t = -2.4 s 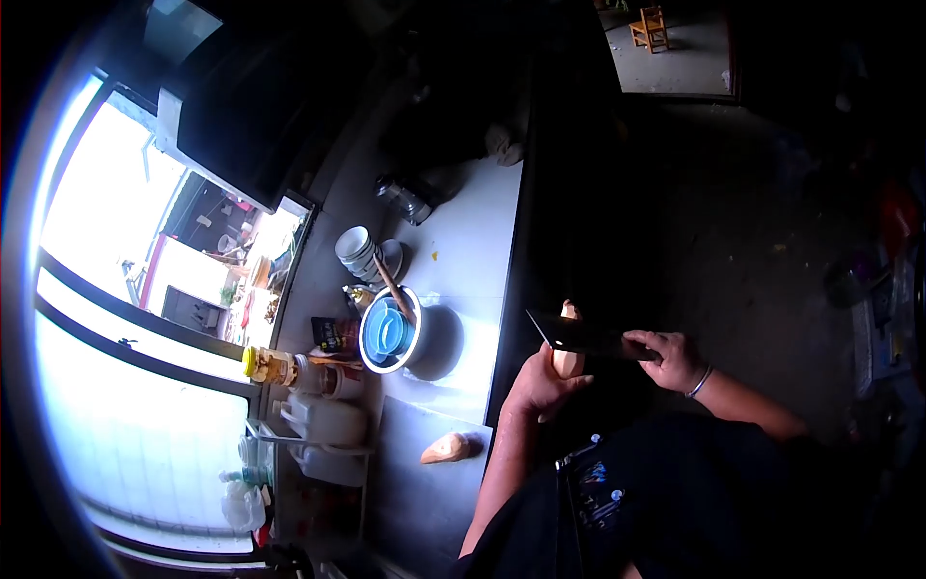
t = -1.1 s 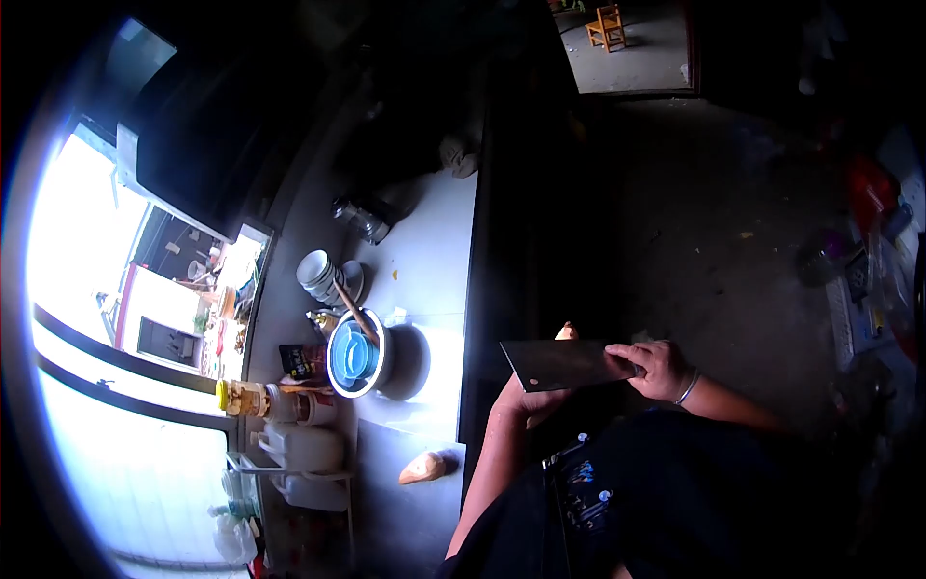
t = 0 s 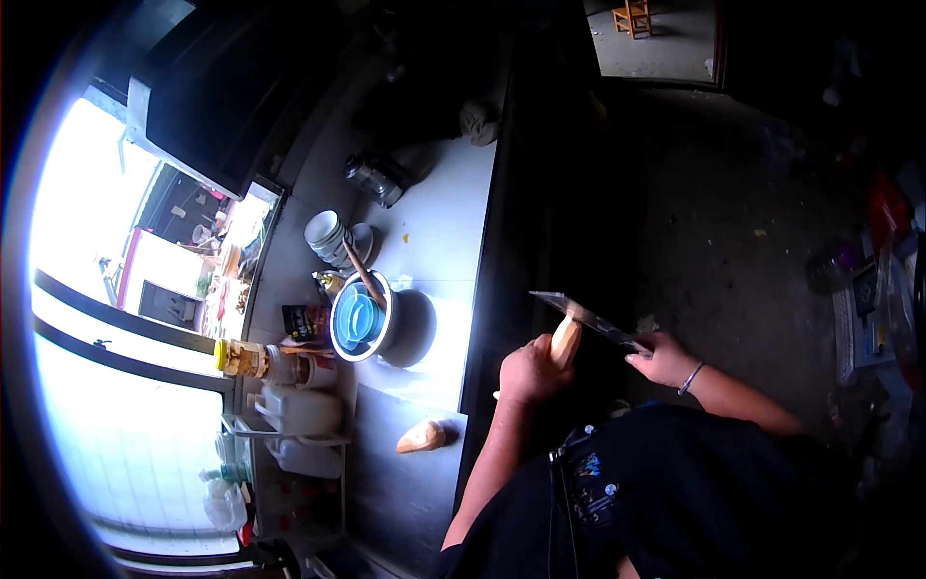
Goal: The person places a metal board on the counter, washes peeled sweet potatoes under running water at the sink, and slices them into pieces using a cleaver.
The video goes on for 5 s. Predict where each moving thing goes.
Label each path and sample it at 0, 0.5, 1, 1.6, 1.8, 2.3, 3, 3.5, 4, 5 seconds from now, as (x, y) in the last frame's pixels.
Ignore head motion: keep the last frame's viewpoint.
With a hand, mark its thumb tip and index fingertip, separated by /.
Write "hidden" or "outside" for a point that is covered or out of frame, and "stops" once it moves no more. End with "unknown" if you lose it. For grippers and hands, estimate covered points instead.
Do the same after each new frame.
steel cleaver: (584, 317) (591, 304) (641, 291) (564, 263) (570, 245) (554, 263) (463, 387) (562, 341) (522, 388) (449, 431)
slender peeled sweet potato: (564, 343) (570, 337) (567, 332) (581, 327) (569, 319) (542, 338) (478, 404) (479, 404) (401, 496) (379, 508)
left hand: (570, 368)/(554, 352) (576, 361)/(559, 343) (576, 359)/(561, 335) (596, 362)/(602, 333) (577, 371)/(576, 330) (565, 379)/(513, 328) (490, 434)/(464, 397) (484, 440)/(459, 401) (416, 499)/(387, 497) (421, 456)/(406, 443)
right hand: (628, 354)/(624, 342) (633, 357)/(630, 344) (663, 340)/(670, 335) (601, 308)/(577, 315) (586, 312)/(577, 312) (555, 362)/(555, 334) (514, 392)/(494, 380) (601, 373)/(599, 355) (560, 408)/(552, 391) (483, 454)/(481, 439)

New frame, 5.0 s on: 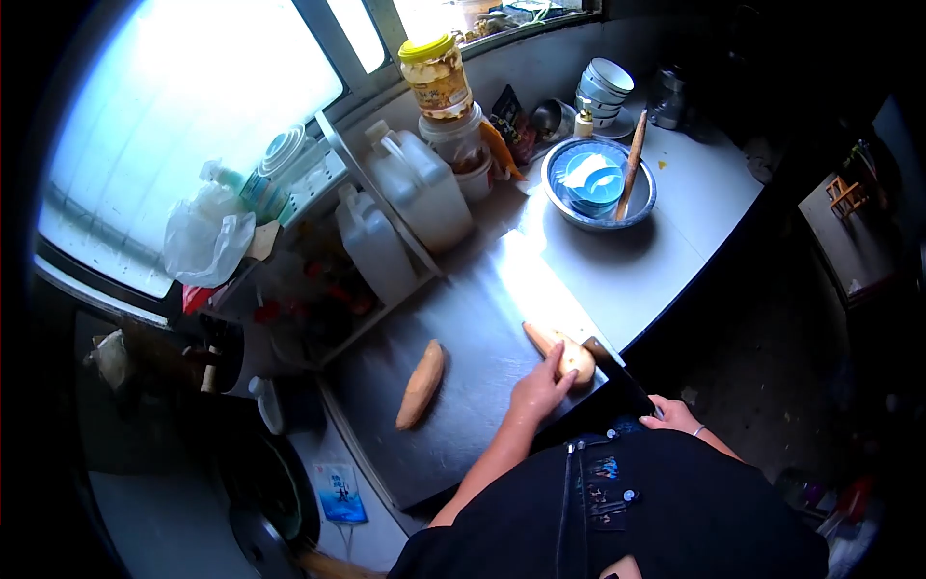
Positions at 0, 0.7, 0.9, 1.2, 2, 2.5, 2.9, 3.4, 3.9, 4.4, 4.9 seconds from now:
steel cleaver: (613, 369) (580, 327) (580, 322) (559, 315) (622, 290) (578, 335) (563, 352) (570, 348) (523, 331) (550, 324) (563, 309)
thick peeled sweet potato: (563, 355) (561, 353) (561, 350) (563, 351) (511, 358) (534, 359) (539, 355) (540, 357) (547, 358) (551, 358) (520, 365)
left hand: (569, 373)/(551, 343) (571, 385)/(570, 340) (570, 382)/(572, 338) (569, 383)/(576, 339) (522, 373)/(492, 345) (530, 377)/(513, 341) (557, 368)/(520, 339) (553, 371)/(525, 336) (552, 374)/(529, 338) (549, 375)/(541, 334) (530, 378)/(510, 344)
right hand: (642, 420)/(641, 401) (629, 355)/(621, 339) (633, 342)/(623, 330) (619, 333)/(606, 324) (645, 336)/(644, 320) (623, 371)/(615, 357) (616, 376)/(604, 359) (620, 366)/(608, 352) (584, 350)/(571, 341) (597, 356)/(590, 347) (609, 345)/(603, 332)

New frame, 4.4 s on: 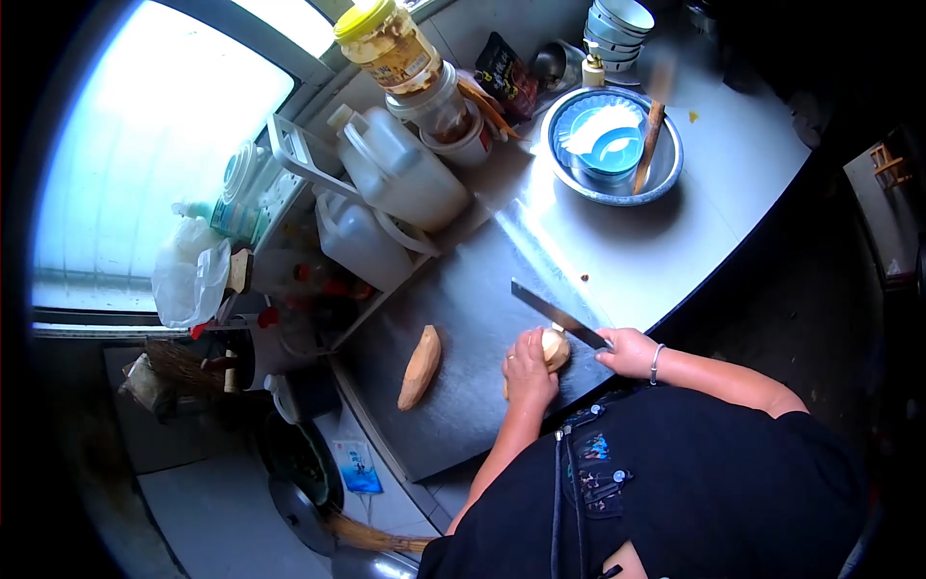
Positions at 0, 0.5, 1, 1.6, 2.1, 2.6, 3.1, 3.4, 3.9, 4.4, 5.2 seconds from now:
steel cleaver: (553, 311) (567, 295) (532, 317) (530, 317) (530, 317) (530, 317) (530, 317) (530, 317) (523, 315) (506, 316) (506, 323)
thick peeled sweet potato: (553, 349) (520, 355) (503, 365) (504, 366) (505, 366) (506, 366) (505, 366) (505, 366) (503, 369) (514, 358) (522, 356)
left hand: (548, 369)/(538, 328) (528, 371)/(505, 337) (523, 383)/(482, 350) stops
right hand: (598, 357)/(593, 343) (611, 347)/(608, 329) (577, 358)/(561, 334) (593, 302)/(586, 298) (577, 282)/(577, 277) (591, 287)/(594, 283) (606, 53)/(592, 46) (527, 223)/(507, 197) (578, 371)/(565, 339) (576, 367)/(561, 337) (578, 368)/(571, 343)

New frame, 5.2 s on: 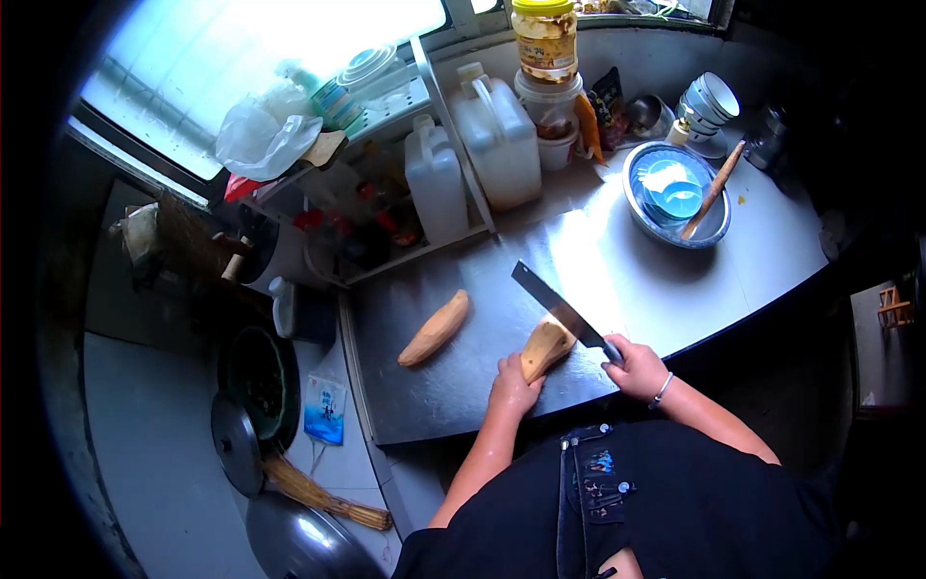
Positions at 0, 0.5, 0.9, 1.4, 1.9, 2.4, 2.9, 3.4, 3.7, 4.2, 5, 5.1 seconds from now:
steel cleaver: (556, 303) (564, 322) (569, 293) (585, 304) (576, 298) (576, 298) (576, 298) (569, 296) (569, 296) (546, 327) stops
thick peeled sweet potato: (547, 346) (546, 345) (545, 346) (519, 362) (519, 365) (519, 366) (518, 365) (519, 365) (522, 357) (543, 344) stops
round sweet potato slice: hidden (632, 222) (632, 222) (632, 222) (632, 222) (621, 219) (541, 268) (480, 317) stops
left hand: (541, 376)/(521, 356) (540, 378)/(519, 357) (540, 378)/(517, 360) (516, 396)/(497, 376) (517, 397)/(494, 383) (517, 397)/(494, 383) (517, 397)/(494, 384) (518, 396)/(495, 381) (534, 389)/(504, 360) (557, 376)/(523, 352) (556, 368)/(520, 345) (556, 367)/(520, 345)
right hand: (606, 364)/(605, 340) (603, 364)/(606, 339) (607, 360)/(609, 338) (626, 355)/(625, 329) (621, 296)/(622, 278) (616, 236)/(618, 226) (563, 277)/(550, 268) (620, 339)/(613, 314) (619, 348)/(606, 319) (596, 381)/(591, 357) (585, 370)/(584, 356) (586, 369)/(585, 355)

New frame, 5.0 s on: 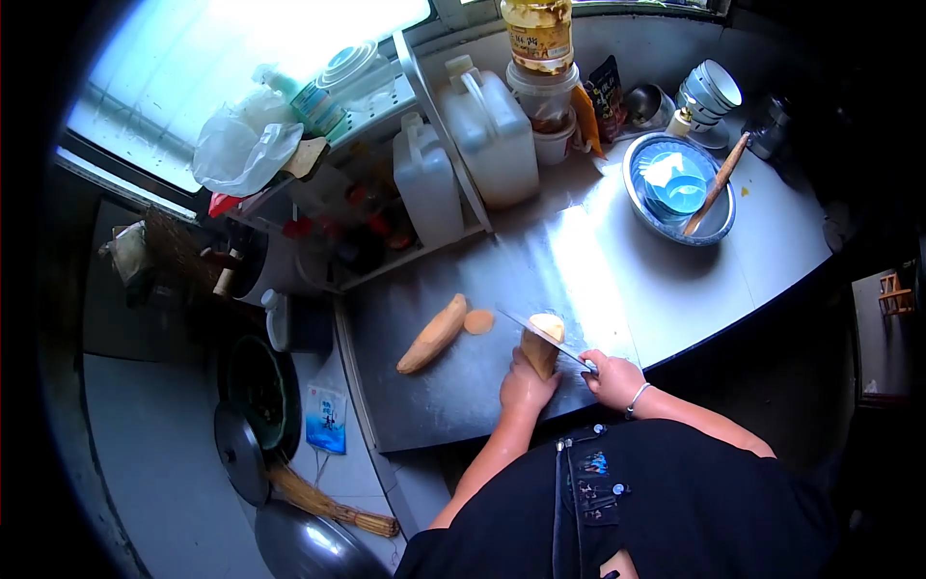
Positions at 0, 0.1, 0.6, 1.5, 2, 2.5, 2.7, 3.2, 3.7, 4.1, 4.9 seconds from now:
steel cleaver: (538, 331) (542, 329) (548, 315) (550, 320) (572, 288) (536, 323) (551, 313) (550, 300) (552, 311) (557, 328) (547, 328)
left hand: (558, 373)/(520, 350) (558, 373)/(520, 350) (552, 375)/(522, 350) (554, 382)/(522, 356) (546, 386)/(517, 359) (551, 384)/(521, 357) (542, 387)/(518, 353) (544, 376)/(516, 357) (545, 350)/(536, 367) (544, 353)/(538, 368) (531, 366)/(526, 373)
right hand: (588, 375)/(587, 360) (589, 374)/(587, 360) (594, 364)/(596, 357) (587, 368)/(586, 349) (596, 356)/(597, 347) (578, 372)/(576, 356) (586, 364)/(592, 361) (588, 358)/(587, 342) (586, 374)/(590, 357) (591, 388)/(595, 372) (586, 383)/(589, 366)

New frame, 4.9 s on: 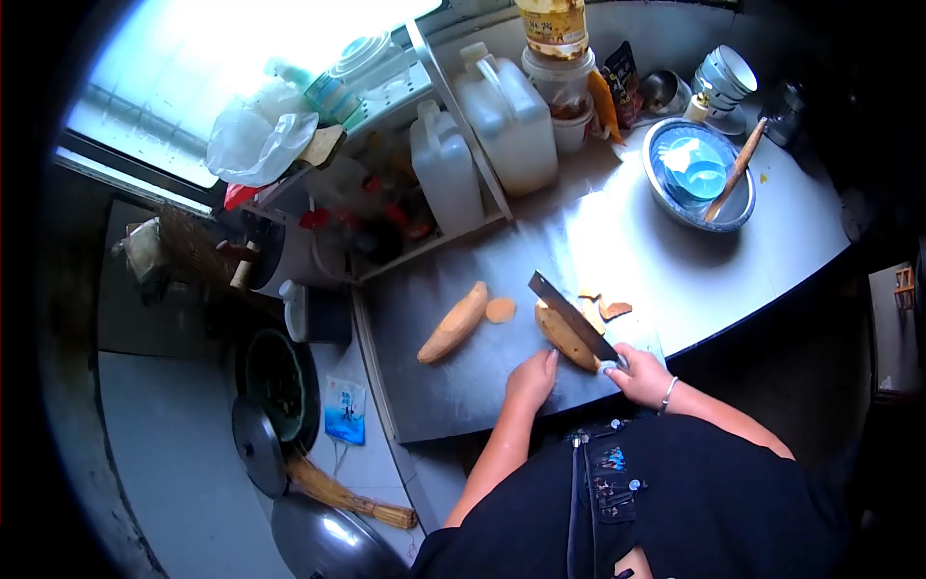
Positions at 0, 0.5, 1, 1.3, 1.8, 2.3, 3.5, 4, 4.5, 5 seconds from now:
steel cleaver: (570, 314) (549, 276) (540, 247) (538, 287) (534, 290) (529, 271) (544, 262) (525, 254) (545, 264) (589, 287)
thick peeled sweet potato: (566, 336) (543, 290) (516, 255) (537, 306) (535, 307) (523, 277) (538, 264) (527, 258) (551, 367) (552, 360)
left hand: (553, 354)/(548, 361) (527, 363)/(520, 369) stops
right hand: (609, 371)/(611, 354) (583, 332)/(588, 315) (578, 327)/(577, 305) (574, 340)/(578, 322) (572, 342)/(572, 325) (568, 337)/(569, 318) (581, 334)/(580, 309) (574, 336)/(572, 308) (582, 327)/(586, 308) (611, 351)/(610, 335)

